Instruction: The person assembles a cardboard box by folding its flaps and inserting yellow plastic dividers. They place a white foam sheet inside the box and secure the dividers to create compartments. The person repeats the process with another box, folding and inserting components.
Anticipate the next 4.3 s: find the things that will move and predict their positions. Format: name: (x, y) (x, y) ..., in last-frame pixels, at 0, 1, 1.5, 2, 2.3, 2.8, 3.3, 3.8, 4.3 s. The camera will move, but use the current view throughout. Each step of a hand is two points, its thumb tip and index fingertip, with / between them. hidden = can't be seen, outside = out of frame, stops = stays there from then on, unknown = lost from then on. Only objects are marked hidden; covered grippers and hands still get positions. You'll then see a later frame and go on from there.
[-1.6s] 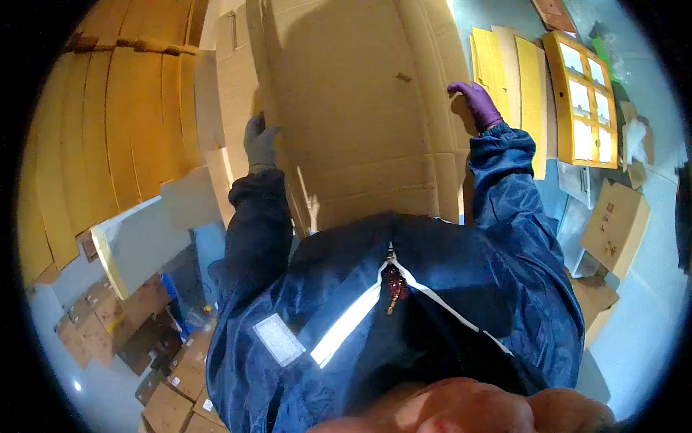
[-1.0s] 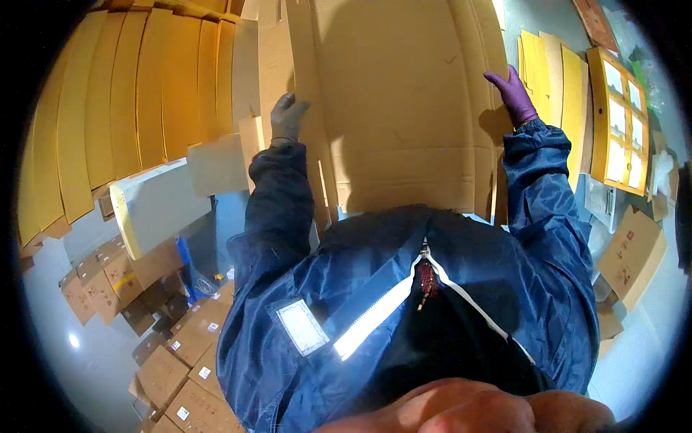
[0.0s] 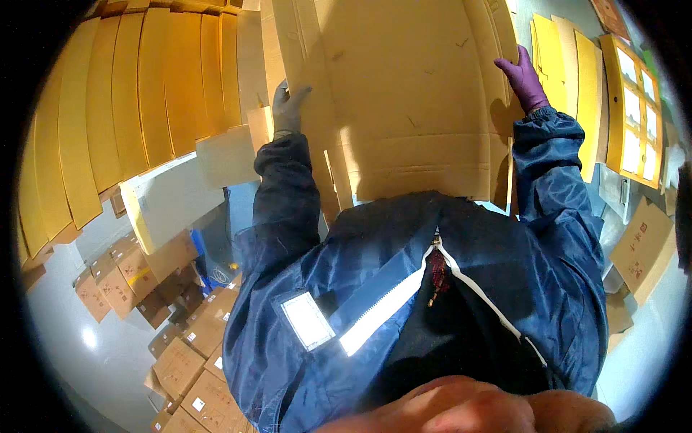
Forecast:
yellow and brown folding cardboard box: (402, 70) (399, 53) (396, 53) (396, 55) (393, 52) (397, 56) (391, 49) (403, 58) outside
left hand: (305, 85)/(301, 75) (313, 42)/(313, 28) (297, 52)/(294, 40) (295, 53)/(298, 51) (287, 51)/(299, 51) (309, 43)/(316, 43) (316, 50)/(292, 45) (322, 72)/(318, 70) (231, 7)/outside
right hand: (496, 57)/(506, 44) (489, 12)/(481, 1) (490, 17)/(481, 6) (490, 18)/(480, 7) (496, 10)/(490, 9) (493, 11)/(485, 17) (460, 27)/(483, 21) (492, 47)/(496, 55) unknown

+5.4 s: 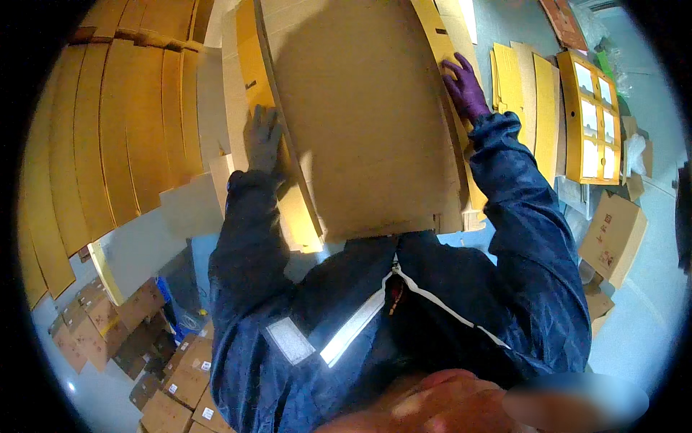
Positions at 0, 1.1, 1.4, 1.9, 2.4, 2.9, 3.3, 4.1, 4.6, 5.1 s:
yellow and brown folding cardboard box: (355, 92) (364, 96) (354, 94) (352, 95) (355, 94) (358, 105) (352, 109) stops
left hand: (278, 129)/(269, 111) (337, 177)/(335, 169) (341, 159)/(337, 145) (339, 154)/(338, 147) (382, 158)/(381, 144) (387, 167)/(379, 162) (390, 162)/(382, 151) (390, 160)/(381, 149) (390, 161)/(382, 150) (383, 159)/(382, 147)
right hand: (446, 80)/(447, 65) (440, 158)/(437, 147) (407, 140)/(417, 129) (400, 144)/(406, 131) (393, 148)/(391, 140) (408, 216)/(399, 202) (407, 212)/(392, 189) (387, 196)/(378, 183) (441, 172)/(450, 152) (418, 199)/(408, 188)

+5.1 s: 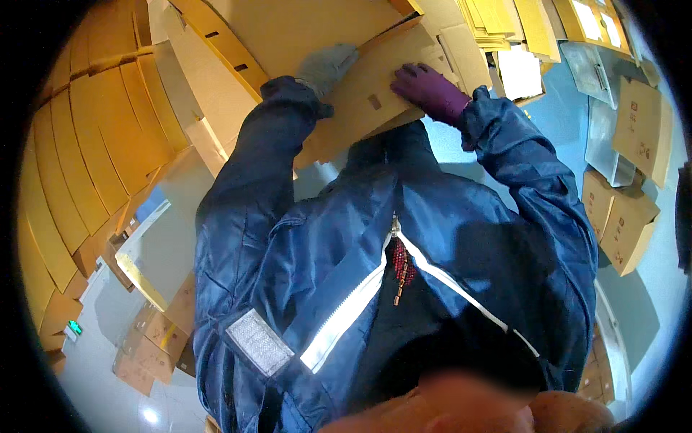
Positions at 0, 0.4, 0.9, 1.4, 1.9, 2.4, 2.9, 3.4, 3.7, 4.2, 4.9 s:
yellow and brown folding cardboard box: (297, 22) (291, 27) (293, 22) (294, 23) (302, 30) (305, 51) (311, 55) (295, 54) (307, 49) (318, 70) (310, 78)
left hand: (351, 59)/(349, 50) (345, 58)/(343, 52) (345, 62)/(344, 51) (351, 63)/(353, 60) (318, 71)/(314, 60) (323, 124)/(324, 118) (299, 144)/(297, 140) (313, 156)/(315, 139) (269, 126)/(277, 103) (334, 81)/(323, 66) (285, 171)/(294, 155)
right hand: (410, 91)/(393, 81) (358, 116)/(355, 112) (340, 122)/(337, 116) (382, 78)/(374, 76) (366, 64)/(360, 56) (393, 70)/(385, 62) (399, 73)/(396, 74) (411, 72)/(405, 73) (444, 23)/(432, 20) (401, 91)/(397, 85) (413, 99)/(407, 84)

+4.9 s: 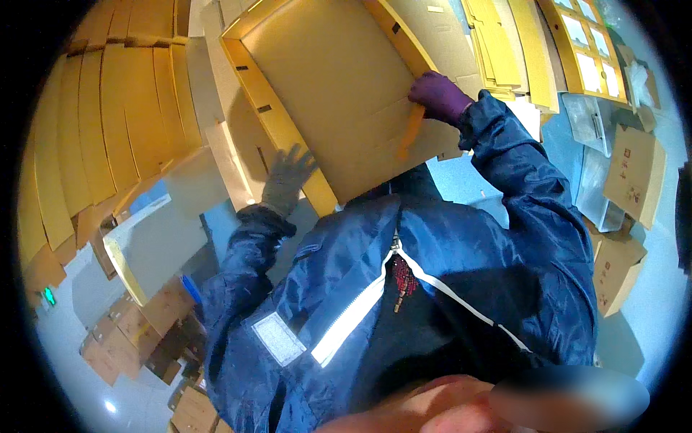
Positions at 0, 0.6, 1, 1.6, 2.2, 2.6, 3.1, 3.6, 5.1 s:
yellow and brown folding cardboard box: (330, 87) (322, 64) (325, 59) (333, 66) (331, 48) (337, 45) (341, 42) (342, 45) (351, 46)
left hand: (299, 171)/(309, 157) (334, 111)/(323, 111) (335, 107)/(323, 110) (375, 111)/(378, 105) (380, 94)/(372, 85) (385, 89)/(376, 80) (389, 92)/(379, 85) (390, 92)/(380, 85) (403, 94)/(402, 86)
right hand: (421, 113)/(417, 99) (386, 86)/(395, 77) (393, 87)/(401, 80) (391, 106)/(387, 92) (398, 148)/(383, 133) (411, 133)/(392, 119) (400, 144)/(389, 130) (391, 148)/(381, 134) (428, 134)/(417, 126)

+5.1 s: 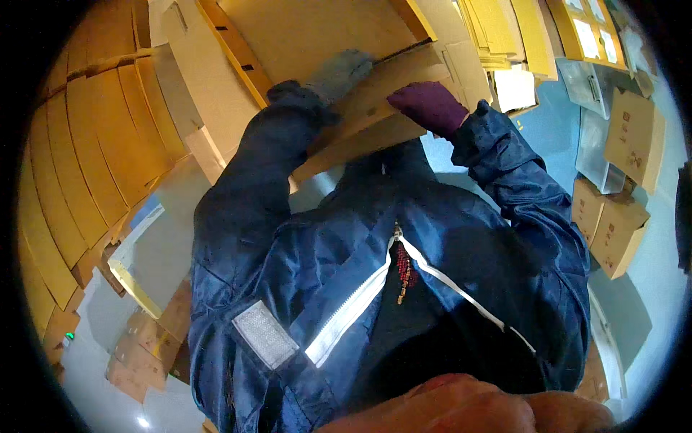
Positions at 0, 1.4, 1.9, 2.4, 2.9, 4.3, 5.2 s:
yellow and brown folding cardboard box: (311, 30) (311, 62) (331, 33) outside stops
white foam sheets: hidden hidden hidden (510, 232) (496, 214) (516, 212) (528, 218)
left hand: (371, 69)/(371, 61) (321, 151)/(318, 140) (315, 139)/(311, 128) (335, 121)/(332, 99) (421, 174)/(428, 162) (501, 211)/(505, 203) (511, 217)/(520, 203)
right hand: (400, 105)/(388, 98) (406, 90)/(403, 83) (419, 110)/(416, 105) (461, 159)/(467, 150) (514, 224)/(517, 226) (506, 225)/(504, 224) (520, 216)/(519, 216)

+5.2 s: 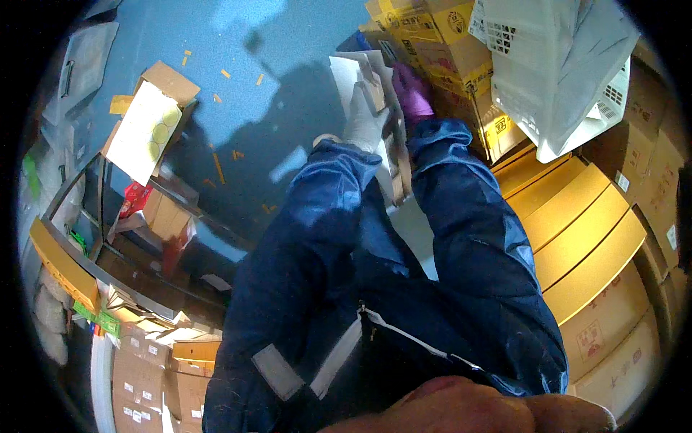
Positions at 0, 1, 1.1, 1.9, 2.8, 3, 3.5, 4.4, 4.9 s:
white foam sheets: (373, 114) hidden hidden outside outside outside outside (262, 393) (258, 388)
left hand: (390, 111)/(360, 85) (95, 372)/(79, 312) (107, 399)/(86, 343) outside/(247, 432) outside outside (300, 428)/(289, 428) (239, 364)/(239, 359) (243, 364)/(237, 367)

